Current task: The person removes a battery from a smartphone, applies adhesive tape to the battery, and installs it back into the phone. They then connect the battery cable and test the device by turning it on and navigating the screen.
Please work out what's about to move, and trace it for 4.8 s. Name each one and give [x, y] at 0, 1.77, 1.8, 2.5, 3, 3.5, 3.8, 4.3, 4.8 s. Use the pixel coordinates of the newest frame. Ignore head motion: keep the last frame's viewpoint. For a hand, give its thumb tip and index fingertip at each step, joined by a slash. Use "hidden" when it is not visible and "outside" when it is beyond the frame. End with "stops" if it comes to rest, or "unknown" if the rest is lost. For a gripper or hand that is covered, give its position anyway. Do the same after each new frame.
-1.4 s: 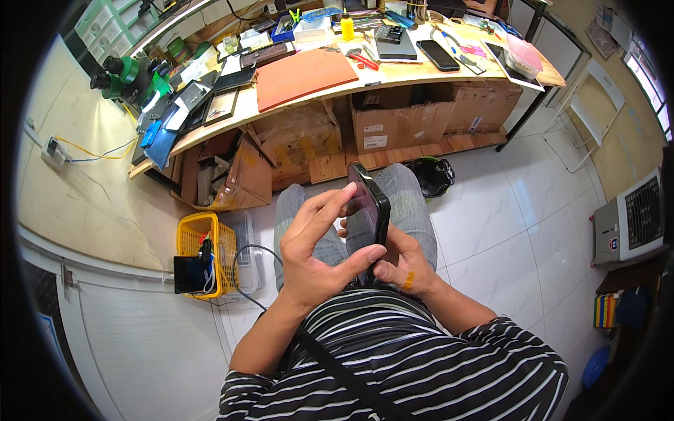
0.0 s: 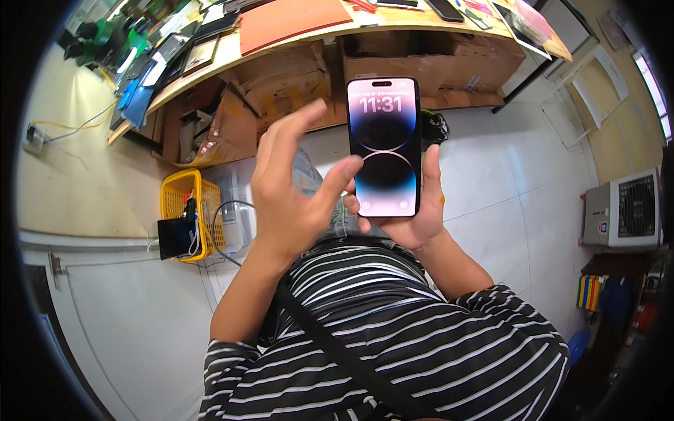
black smartphone: [384, 147] [400, 146] [398, 144] stops
left hand: [357, 167]/[322, 115] [394, 243]/[385, 183] [394, 240]/[383, 181] unknown
right hand: [437, 144]/[359, 150] [452, 145]/[379, 139] [451, 143]/[379, 139] [452, 140]/[377, 129] [454, 138]/[379, 128] [450, 140]/[376, 132] stops

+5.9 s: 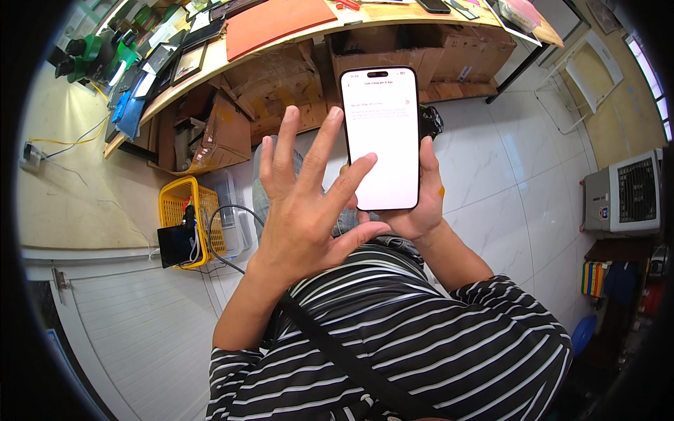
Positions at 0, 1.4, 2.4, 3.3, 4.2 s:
black smartphone: [381, 139] [399, 127] [381, 136] stops
left hand: [385, 231]/[373, 163] [382, 245]/[374, 192] [404, 254]/[395, 189] [389, 253]/[377, 185] [388, 243]/[368, 185]
right hand: [435, 136]/[361, 134] [450, 125]/[375, 121] [437, 133]/[366, 128] [433, 134]/[360, 129] [433, 135]/[359, 130]

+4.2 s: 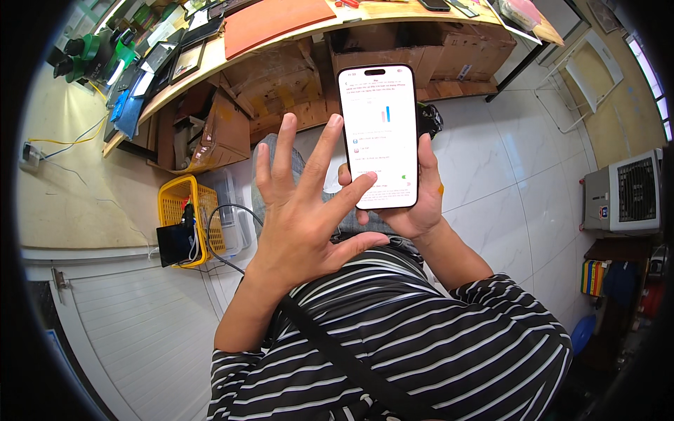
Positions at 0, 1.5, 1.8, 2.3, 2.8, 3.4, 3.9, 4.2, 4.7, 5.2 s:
black smartphone: [379, 137] [367, 149] [366, 149] [367, 149] [372, 146] [397, 128] [394, 128] stops
left hand: [387, 242]/[367, 184] [403, 214]/[386, 134] unknown
right hand: [433, 133]/[359, 128] [421, 146]/[350, 152] [421, 147]/[357, 149] [422, 145]/[348, 154] [428, 143]/[347, 151] [450, 128]/[374, 120] [450, 128]/[373, 117] [449, 128]/[372, 118] [447, 128]/[367, 121] [447, 129]/[370, 124]

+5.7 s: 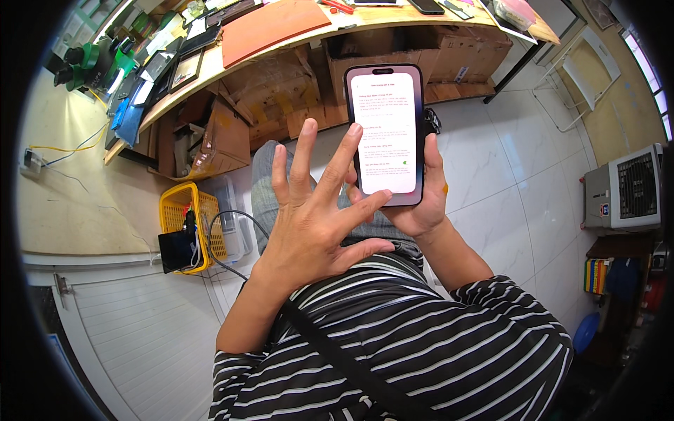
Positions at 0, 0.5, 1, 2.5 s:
black smartphone: [385, 135] [381, 137] [374, 144] [378, 141]
right hand: [441, 132]/[360, 128] [437, 134]/[368, 127] [429, 138]/[354, 145] [432, 136]/[351, 143]

